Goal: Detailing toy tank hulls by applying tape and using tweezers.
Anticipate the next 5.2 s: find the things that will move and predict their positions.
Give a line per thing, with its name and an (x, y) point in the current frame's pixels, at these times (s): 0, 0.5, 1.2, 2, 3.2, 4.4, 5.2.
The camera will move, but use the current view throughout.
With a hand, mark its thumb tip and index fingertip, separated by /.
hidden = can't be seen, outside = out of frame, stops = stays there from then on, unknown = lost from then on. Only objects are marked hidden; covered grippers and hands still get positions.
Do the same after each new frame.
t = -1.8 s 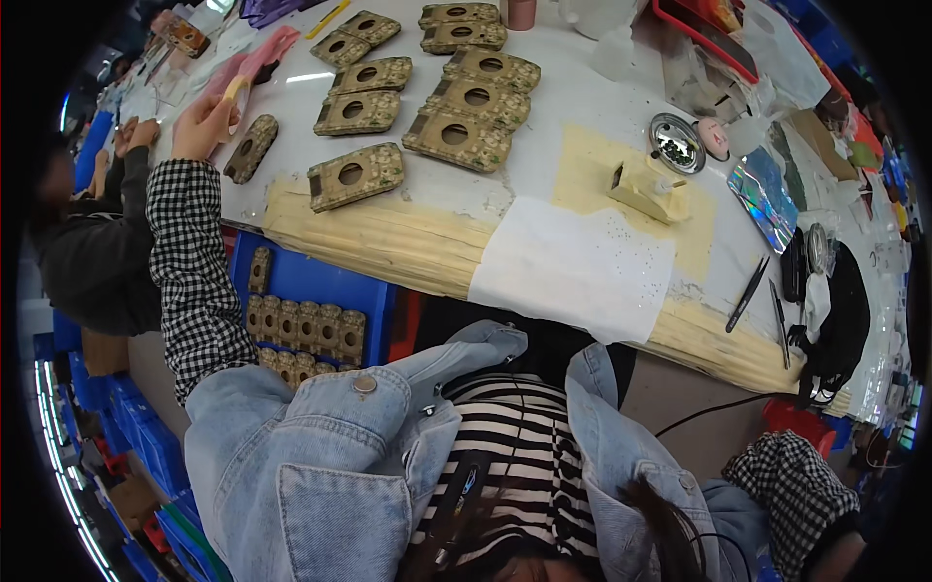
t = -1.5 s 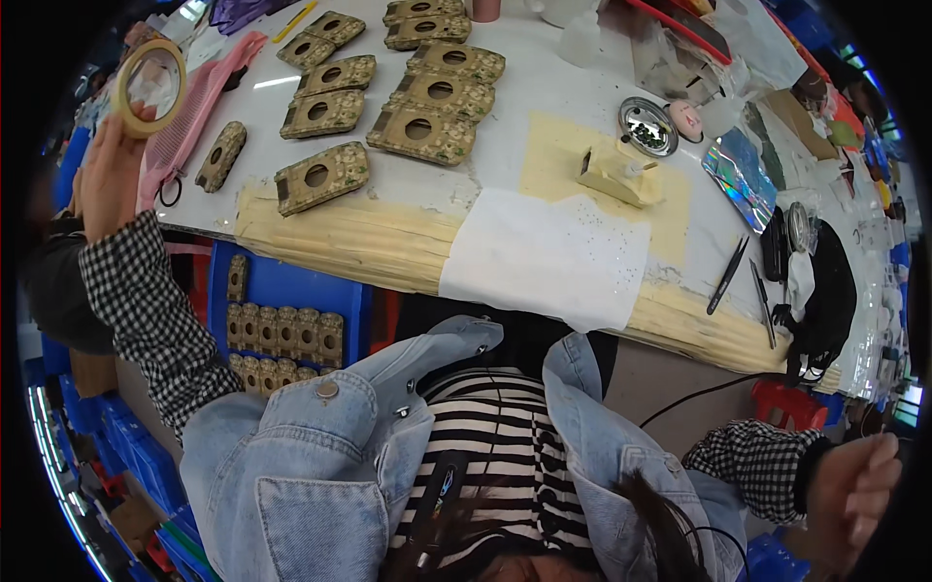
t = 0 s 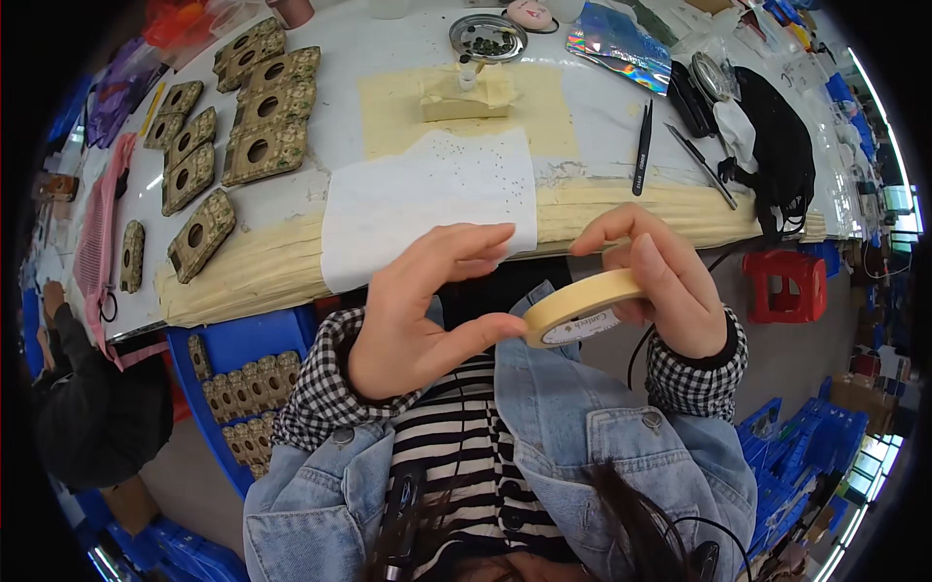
roll of masking tape: (585, 307) (616, 297) (638, 255) (613, 263) (602, 298) (703, 246) (686, 234)
long masking tape strip: hidden hidden hidden hidden hidden (474, 297) (440, 294)
left hand: (506, 301)/(503, 234) (540, 278)/(572, 273) (599, 325)/(593, 245) (587, 306)/(576, 271) (583, 323)/(561, 299) (284, 322)/(255, 318) (281, 326)/(276, 317)
right hand: (638, 235)/(585, 246) (773, 208)/(666, 155) (719, 185)/(646, 222) (671, 192)/(626, 221) (663, 311)/(643, 229) (650, 314)/(709, 296) (641, 291)/(696, 288)

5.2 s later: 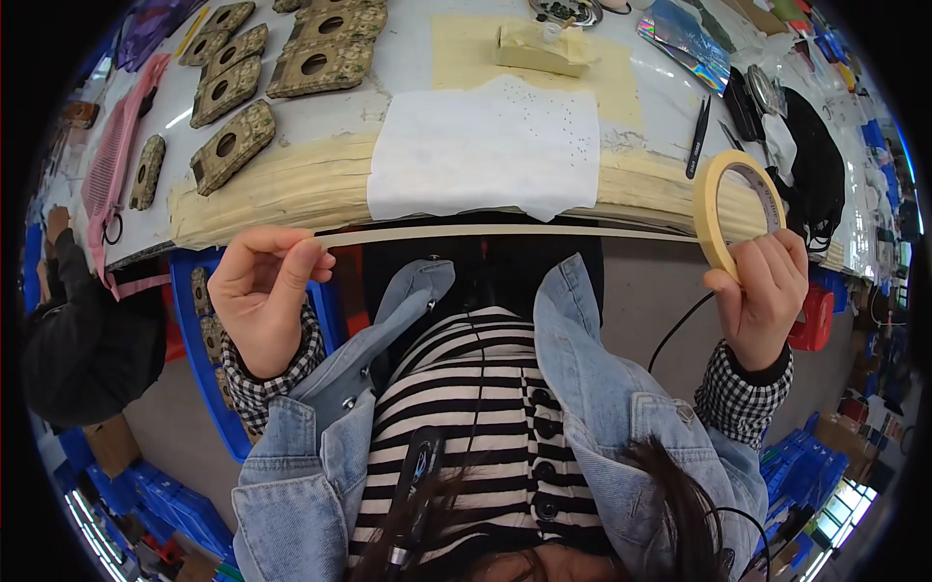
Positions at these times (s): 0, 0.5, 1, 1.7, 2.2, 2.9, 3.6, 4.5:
roll of masking tape: (740, 217) (802, 219) (829, 215) (743, 185) stops
long masking tape strip: (502, 228) (636, 265) (633, 294) (503, 303) (488, 312) (492, 185) (491, 184) (499, 179)
left hand: (310, 247)/(305, 237) (429, 292)/(421, 283) (382, 322)/(354, 311) (232, 229)/(236, 205) (228, 227)/(226, 207) (327, 191)/(296, 163) (344, 188)/(306, 167) (363, 205)/(331, 172)
right hand: (694, 263)/(742, 272) (787, 240)/(798, 268) (831, 255)/(818, 264) (728, 207)/(743, 216) (620, 358)/(613, 358) (649, 185)/(663, 197) (638, 186)/(659, 196) (627, 193)/(643, 160)

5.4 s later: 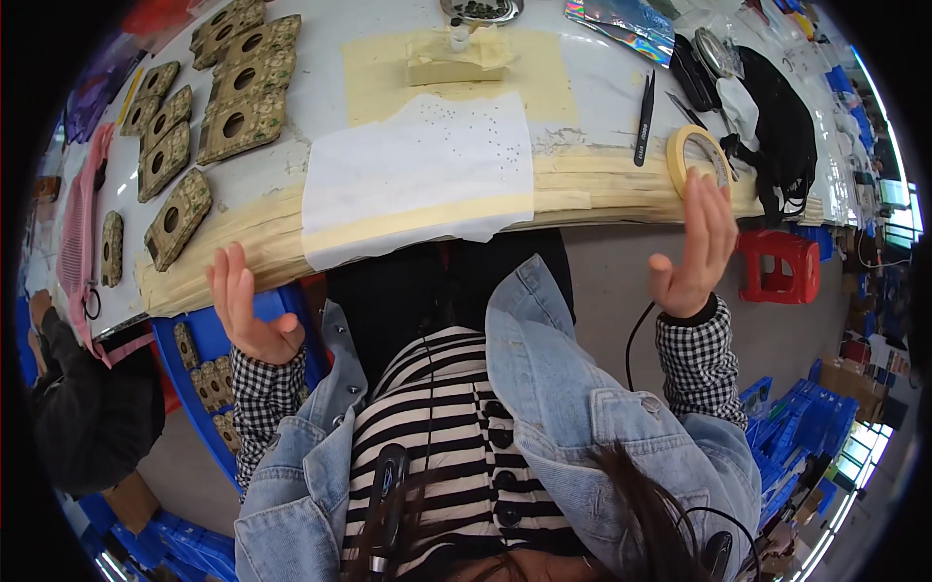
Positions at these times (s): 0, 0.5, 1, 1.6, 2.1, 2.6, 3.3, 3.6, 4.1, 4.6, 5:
roll of masking tape: (699, 160) (734, 176) (604, 210) (603, 231) (592, 277) (706, 171) (730, 157) (744, 142) (690, 151) stops
short masking tape strip: hidden hidden hidden hidden hidden (572, 284) (621, 281) (629, 376) (408, 327) (336, 260) (343, 213)
left hand: (296, 320)/(243, 272) (441, 309)/(426, 292) (572, 270)/(550, 209) (574, 287)/(551, 259) (557, 308)/(546, 289) (472, 348)/(435, 338) (519, 372)/(513, 365) (509, 431)/(498, 443) (334, 333)/(293, 336) (279, 239)/(232, 211) (327, 124)/(289, 110)
right hand: (649, 245)/(687, 178) (689, 220)/(720, 206) (543, 283)/(591, 250) (550, 320)/(597, 277) (567, 400)/(590, 310) (646, 246)/(703, 234) (721, 198)/(726, 211) (774, 152)/(755, 175) (670, 160)/(684, 134) (421, 320)/(402, 318) (405, 304)/(357, 285)

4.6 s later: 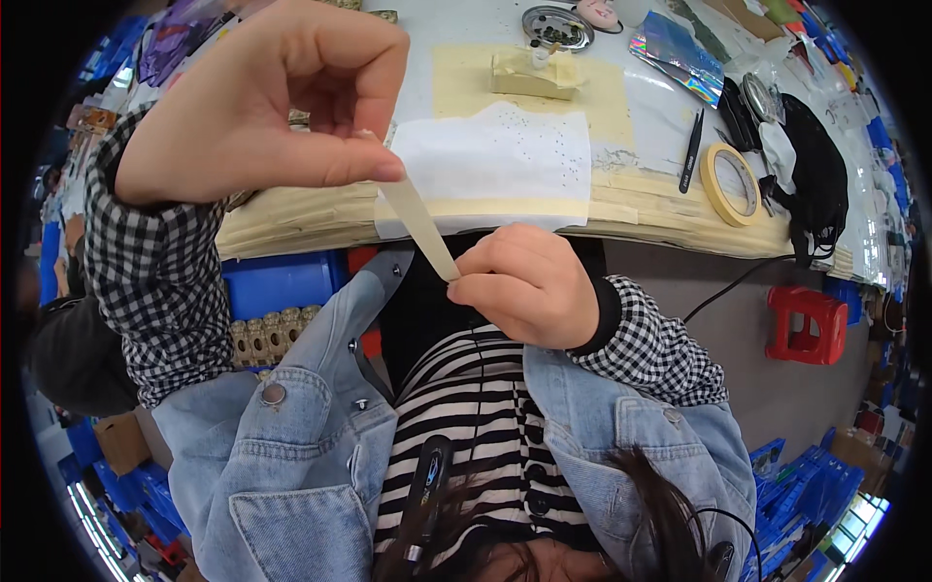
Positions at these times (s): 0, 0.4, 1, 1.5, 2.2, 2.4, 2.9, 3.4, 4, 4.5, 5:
short masking tape strip: (417, 215) (426, 178) (430, 166) (408, 162) (400, 161) (401, 160) (397, 164) (403, 168) (403, 167) (406, 153) (406, 153)
left hand: (380, 177)/(347, 142) (431, 102)/(399, 83) (436, 95)/(418, 77) (416, 96)/(401, 80) (414, 100)/(398, 84) (415, 100)/(398, 85) (412, 96)/(392, 84) (414, 97)/(397, 85) (401, 123)/(415, 100) (418, 200)/(412, 117) (424, 269)/(404, 166)
right hand: (473, 296)/(459, 287) (462, 278)/(427, 246) (462, 225)/(444, 199) (435, 223)/(417, 201) (428, 222)/(409, 201) (427, 222)/(410, 199) (434, 269)/(413, 231) (453, 295)/(425, 263) (444, 304)/(421, 265) (490, 294)/(488, 268) (502, 304)/(505, 277)

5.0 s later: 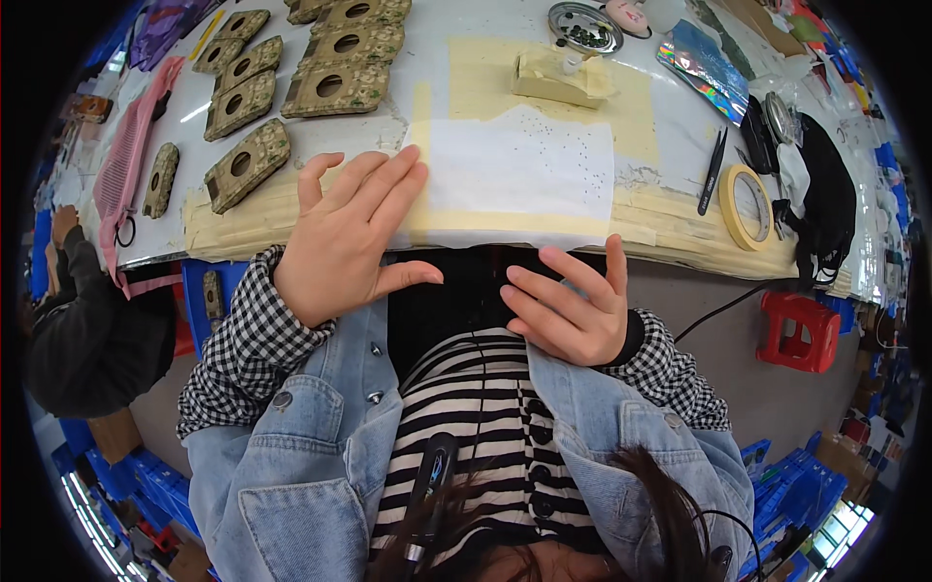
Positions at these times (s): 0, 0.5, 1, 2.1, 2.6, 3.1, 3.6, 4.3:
roll of masking tape: (746, 207) (744, 200) (677, 227) (666, 237) (665, 247) (676, 260) (647, 292) (750, 194)
left hand: (434, 280)/(414, 169) (508, 299)/(494, 225) (643, 278)/(633, 211) (627, 285)/(620, 228) (626, 258)/(611, 239) (631, 311)/(633, 269) (605, 324)/(589, 293) (321, 123)/(343, 132)
right hand: (513, 317)/(517, 291) (738, 232)/(749, 217) (616, 305)/(660, 256) (605, 319)/(648, 272) (602, 335)/(643, 284) (620, 344)/(661, 295) (627, 418)/(644, 318) (728, 211)/(759, 234)

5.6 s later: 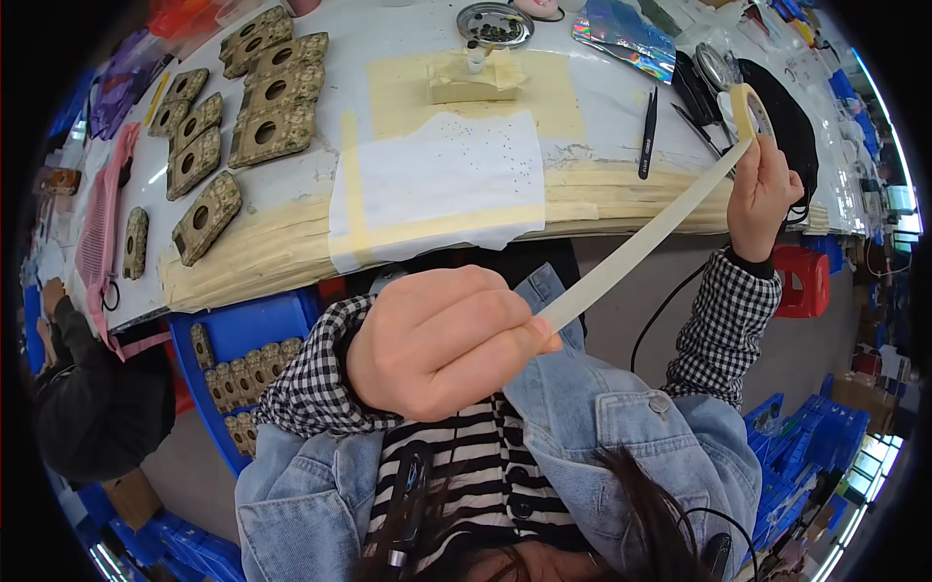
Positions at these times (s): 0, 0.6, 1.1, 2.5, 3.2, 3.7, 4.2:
roll of masking tape: (753, 119) (703, 123) (693, 129) stops
medium masking tape strip: (652, 234) (562, 288) hidden (476, 132) (455, 112) stops
left hand: (543, 342)/(543, 325) (535, 314)/(528, 301) (585, 287)/(585, 260) (355, 184)/(363, 157) (354, 122)/(355, 92) stops
right hand: (748, 140)/(747, 143) (691, 144)/(690, 133) (582, 283)/(578, 219) (613, 117)/(613, 102) (562, 105)/(570, 102) stops

